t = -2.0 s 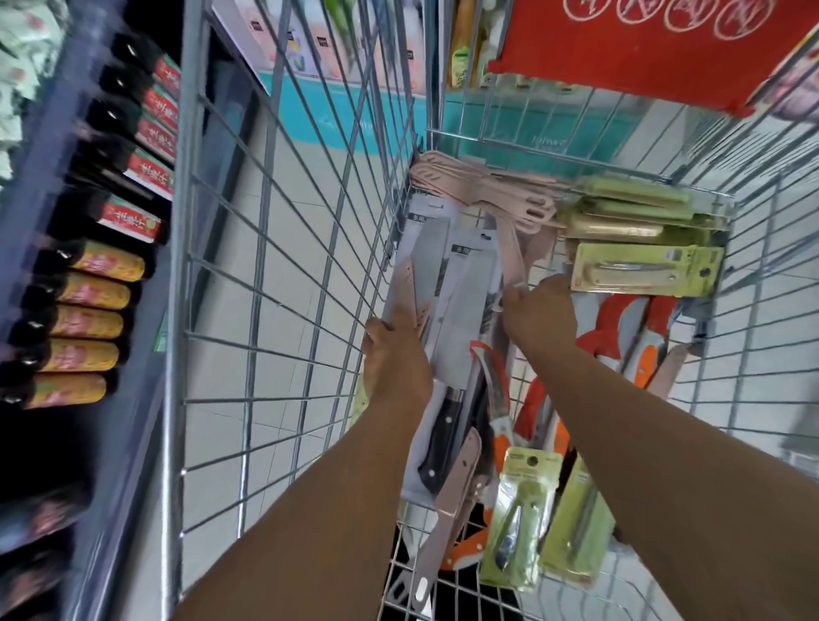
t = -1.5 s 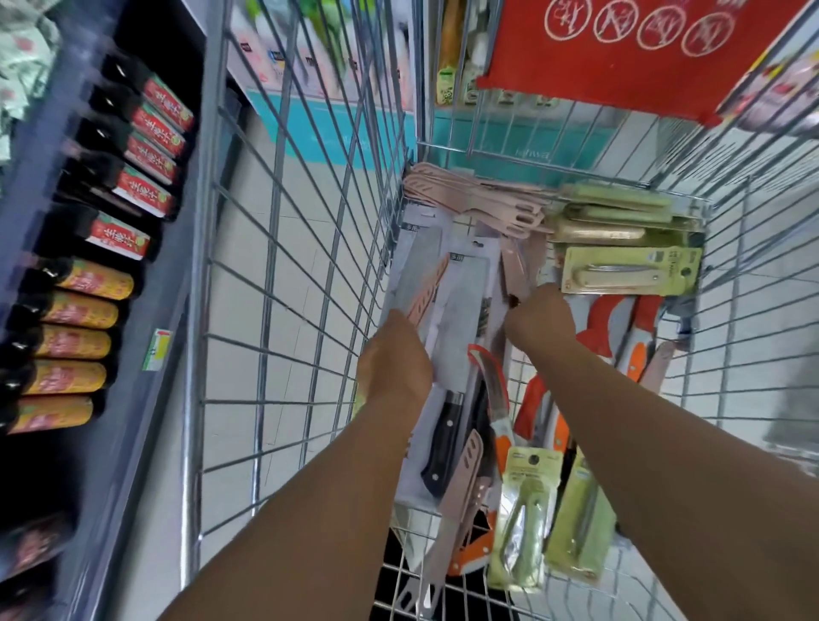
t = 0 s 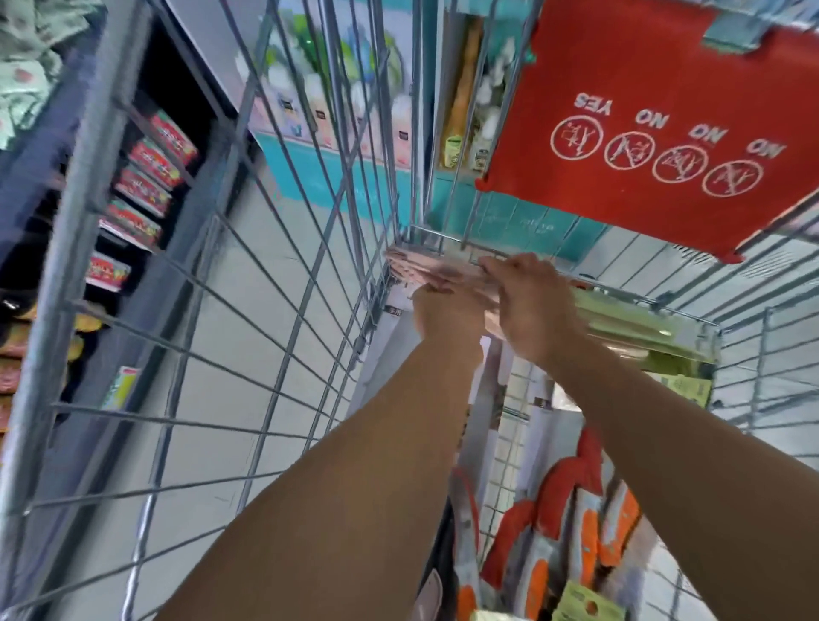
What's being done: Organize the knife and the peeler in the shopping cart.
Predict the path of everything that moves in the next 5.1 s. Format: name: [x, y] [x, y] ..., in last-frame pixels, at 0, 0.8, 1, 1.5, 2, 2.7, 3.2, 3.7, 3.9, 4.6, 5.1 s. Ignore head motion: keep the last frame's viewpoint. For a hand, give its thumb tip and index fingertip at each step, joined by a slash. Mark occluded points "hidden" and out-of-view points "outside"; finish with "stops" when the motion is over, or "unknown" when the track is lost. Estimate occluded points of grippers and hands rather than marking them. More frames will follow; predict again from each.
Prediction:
bunch of green packaged peelers: [582, 607] [582, 607] [582, 607] [582, 607] outside outside stops
bunch of orange-handled curved knives: [578, 525] [578, 525] [578, 525] [578, 525] [578, 525] [578, 525] [584, 493] [578, 556] [575, 565] [381, 534] [391, 560]
left hand: [455, 293]/[460, 286] [454, 384]/[452, 322] [451, 462]/[462, 394] outside/[550, 586] outside/[478, 568] [526, 551]/[552, 489] [517, 514]/[507, 483] [513, 564]/[504, 557] [524, 561]/[516, 575] [377, 546]/[346, 510] [440, 620]/[475, 542]
right hand: [501, 296]/[481, 263] [488, 378]/[489, 337] [485, 473]/[496, 424] outside/[608, 590] outside/[527, 573] [573, 556]/[612, 502] [557, 527]/[629, 496] [549, 578]/[582, 566] [548, 588]/[577, 587] [358, 620]/[390, 565] outside/[534, 588]

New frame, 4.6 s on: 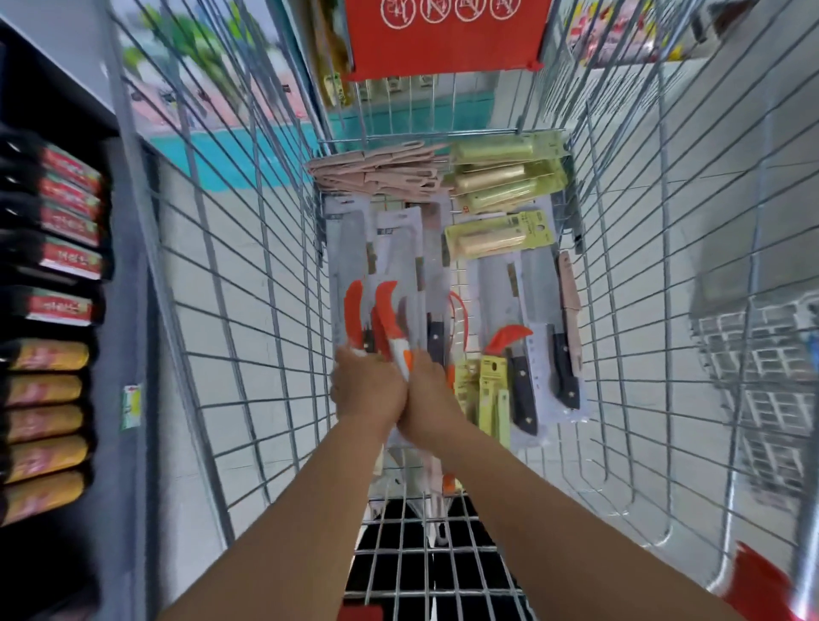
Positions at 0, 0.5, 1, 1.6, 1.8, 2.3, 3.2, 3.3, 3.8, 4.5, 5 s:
bunch of green packaged peelers: [484, 399] [484, 399] [484, 399] [484, 399] [484, 399] [484, 399] [472, 424] [472, 425] [470, 427] [477, 447] [479, 450]
pink sheathed knife: [569, 311] [569, 311] [566, 295] [472, 282] [422, 277] [376, 277] stops
packaged black-handled kitchen knife: [508, 339] [508, 339] [508, 339] [508, 339] [508, 339] [508, 339] [508, 339] [508, 339] [503, 312] [506, 312] [563, 317]
left hand: [385, 353]/[356, 349] [443, 376]/[446, 319] [477, 369]/[484, 346] [504, 295]/[488, 281] [434, 302]/[414, 259] [504, 387]/[528, 345] [446, 394]/[476, 360] [445, 394]/[475, 360] [444, 393]/[473, 360] [464, 393]/[494, 354] [458, 397]/[479, 360]
right hand: [390, 398]/[400, 368] [485, 379]/[499, 340] [543, 366]/[574, 328] [494, 340]/[486, 334] [503, 330]/[509, 309] [552, 394]/[562, 325] [507, 399]/[527, 360] [510, 396]/[527, 361] [499, 373]/[529, 359] [484, 379]/[520, 363] [553, 416]/[602, 361]

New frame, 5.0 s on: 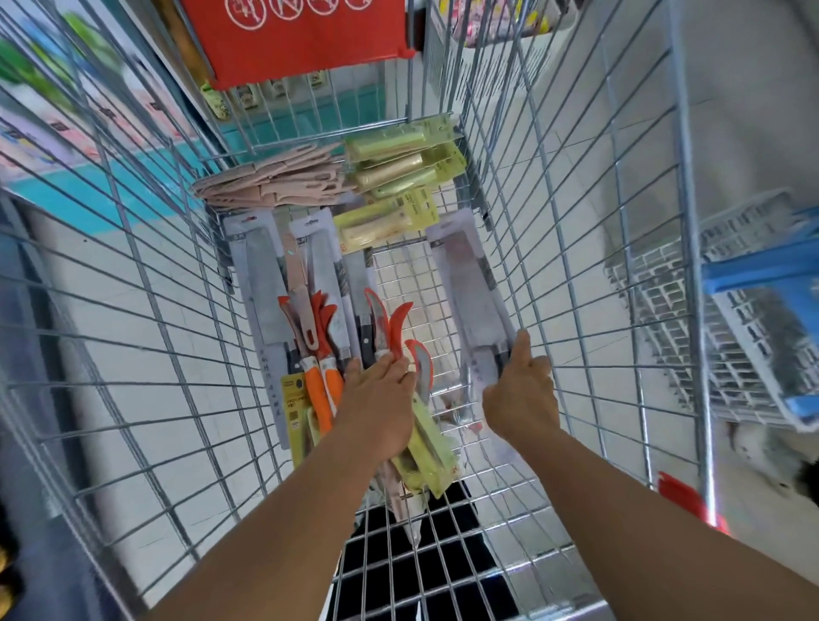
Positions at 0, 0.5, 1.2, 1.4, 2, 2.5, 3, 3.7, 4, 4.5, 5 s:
bunch of green packaged peelers: [426, 446] [423, 438] [415, 408] [416, 405] [405, 304] [435, 222] [430, 192] [431, 194] [435, 194] [438, 200] [438, 200]
green packaged peeler: [301, 420] [301, 420] [301, 420] [301, 420] hidden hidden hidden hidden hidden hidden [272, 431]
left hand: [401, 396]/[415, 354] [404, 394]/[417, 356] [394, 383]/[377, 371] [386, 382]/[390, 373] [368, 268]/[394, 272] [350, 239]/[358, 199] [382, 223]/[376, 187] [389, 224]/[382, 194] [396, 233]/[380, 176] [368, 258]/[370, 199] [346, 390]/[298, 349]
right hand: [493, 392]/[526, 329] [466, 377]/[487, 330] [402, 413]/[424, 384] [406, 406]/[412, 384] [401, 274]/[419, 277] [433, 196]/[436, 223] [419, 207]/[418, 203] [421, 206]/[424, 210] [421, 204]/[443, 209] [413, 229]/[419, 225] [379, 357]/[391, 335]

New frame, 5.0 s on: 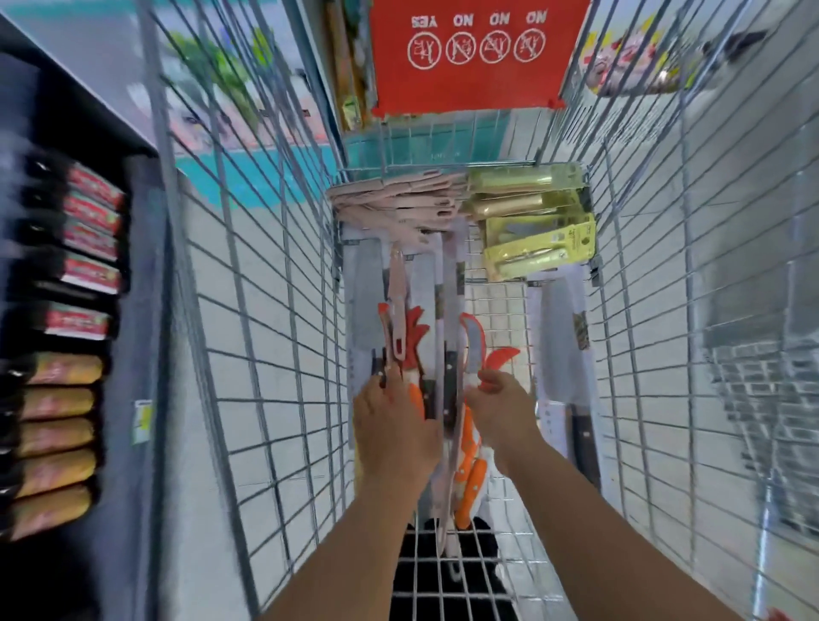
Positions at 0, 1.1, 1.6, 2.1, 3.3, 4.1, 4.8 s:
pink sheathed knife: [398, 301] [398, 301] [401, 286] [423, 274] [382, 225] [382, 225] hidden
green packaged peeler: [362, 435] [365, 396] [357, 376] [381, 361] [464, 226] [545, 227] [545, 224]
packaged black-handled kitchen knife: [366, 307] [366, 307] [366, 307] [366, 307] [366, 307] [366, 307] [369, 326]
left hand: [423, 411]/[387, 360] [366, 418]/[353, 377] [375, 405]/[344, 375] [376, 381]/[359, 352] [455, 237]/[454, 227] [450, 324]/[444, 287] [382, 406]/[371, 402]
right hand: [463, 388]/[476, 369] [446, 406]/[429, 394] [400, 339]/[406, 316] [445, 306]/[445, 306] [464, 216]/[444, 195] [546, 252]/[532, 205] [440, 405]/[446, 379]

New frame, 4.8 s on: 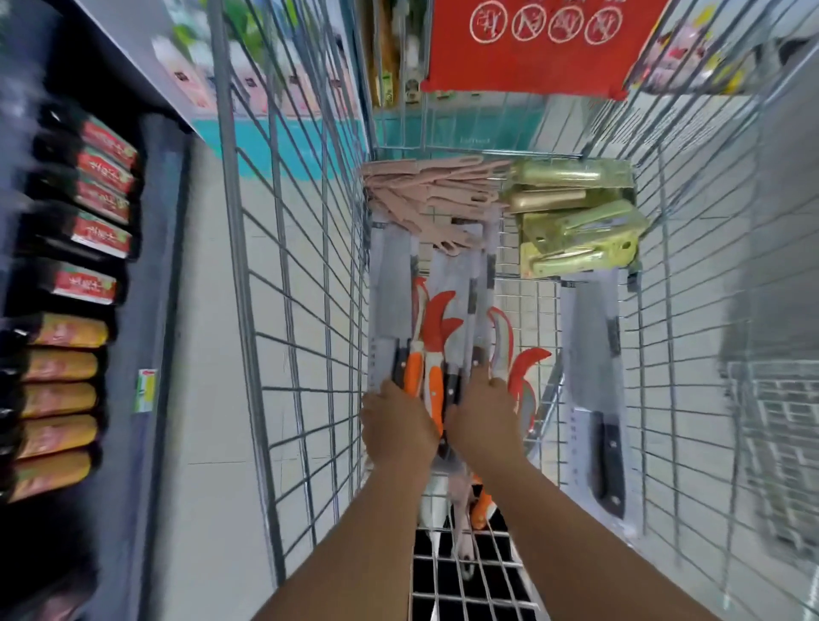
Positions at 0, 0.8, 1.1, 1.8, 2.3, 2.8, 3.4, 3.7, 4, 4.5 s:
packaged black-handled kitchen knife: [393, 314] [401, 321] [398, 323] [459, 372] [542, 411] [558, 420] [636, 390] [609, 380] [606, 364] [602, 368]
packaged black-handled kitchen knife: [452, 307] [469, 322] [463, 316] [542, 363] [591, 401] [590, 373] [554, 377] stops
pair of pink sheathed knives: [461, 512] [461, 512] [461, 512] [461, 512] [461, 512] [461, 512] [461, 512] [461, 512] [474, 488] [494, 449]
left hand: [404, 398]/[391, 392] [407, 394]/[385, 374] [397, 418]/[386, 396] [449, 476]/[438, 432] [520, 512]/[502, 456] [525, 501]/[530, 450] [608, 478]/[610, 471] [574, 492]/[579, 449] [515, 457]/[501, 414] [509, 465]/[465, 461]
right hand: [464, 402]/[472, 375] [459, 409]/[479, 390] [463, 400]/[489, 380] [554, 451]/[580, 425] [619, 496]/[635, 466] [596, 450]/[615, 432] [626, 420]/[648, 373] [613, 445]/[634, 384] [581, 428]/[596, 382] [540, 455]/[523, 398]

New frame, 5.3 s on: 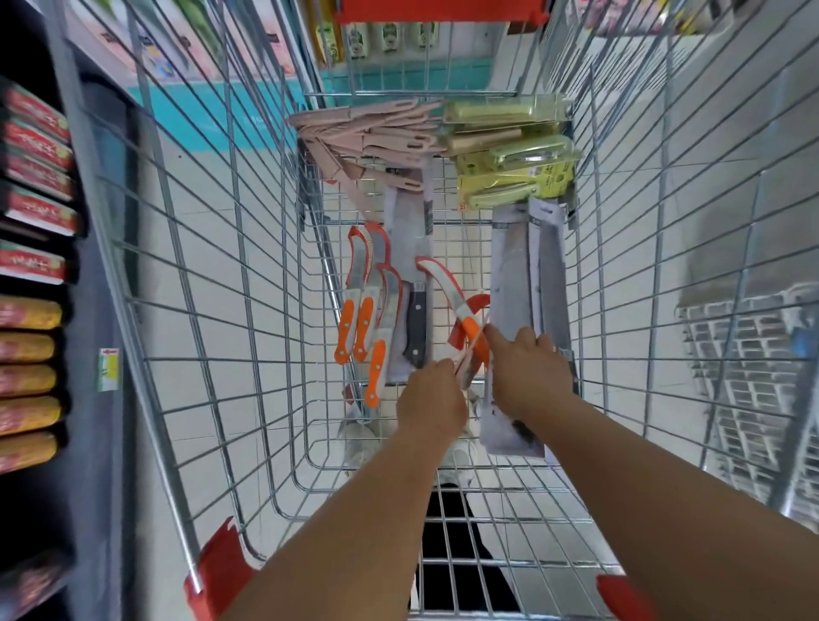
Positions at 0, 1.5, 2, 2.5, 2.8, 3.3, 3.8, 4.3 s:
bunch of orange-handled curved knives: [367, 307] [367, 307] [367, 307] [367, 307] [367, 307] [367, 307] [367, 307] [349, 292]
pair of pink sheathed knives: [463, 369] [389, 217] [375, 198] [369, 132] [358, 131] [352, 144] [369, 174] [369, 174]
left hand: [453, 383]/[453, 376] [398, 244]/[417, 255] [343, 161]/[380, 177] [355, 187]/[343, 200] [361, 179]/[354, 199] [361, 186]/[368, 170] [361, 301]/[353, 281] [350, 350]/[335, 321]
right hand: [499, 377]/[488, 320] [395, 261]/[389, 283] [400, 214]/[397, 229] [406, 150]/[401, 140] [398, 132]/[372, 113] [401, 135]/[369, 104] [415, 272]/[404, 241] [420, 371]/[424, 349]

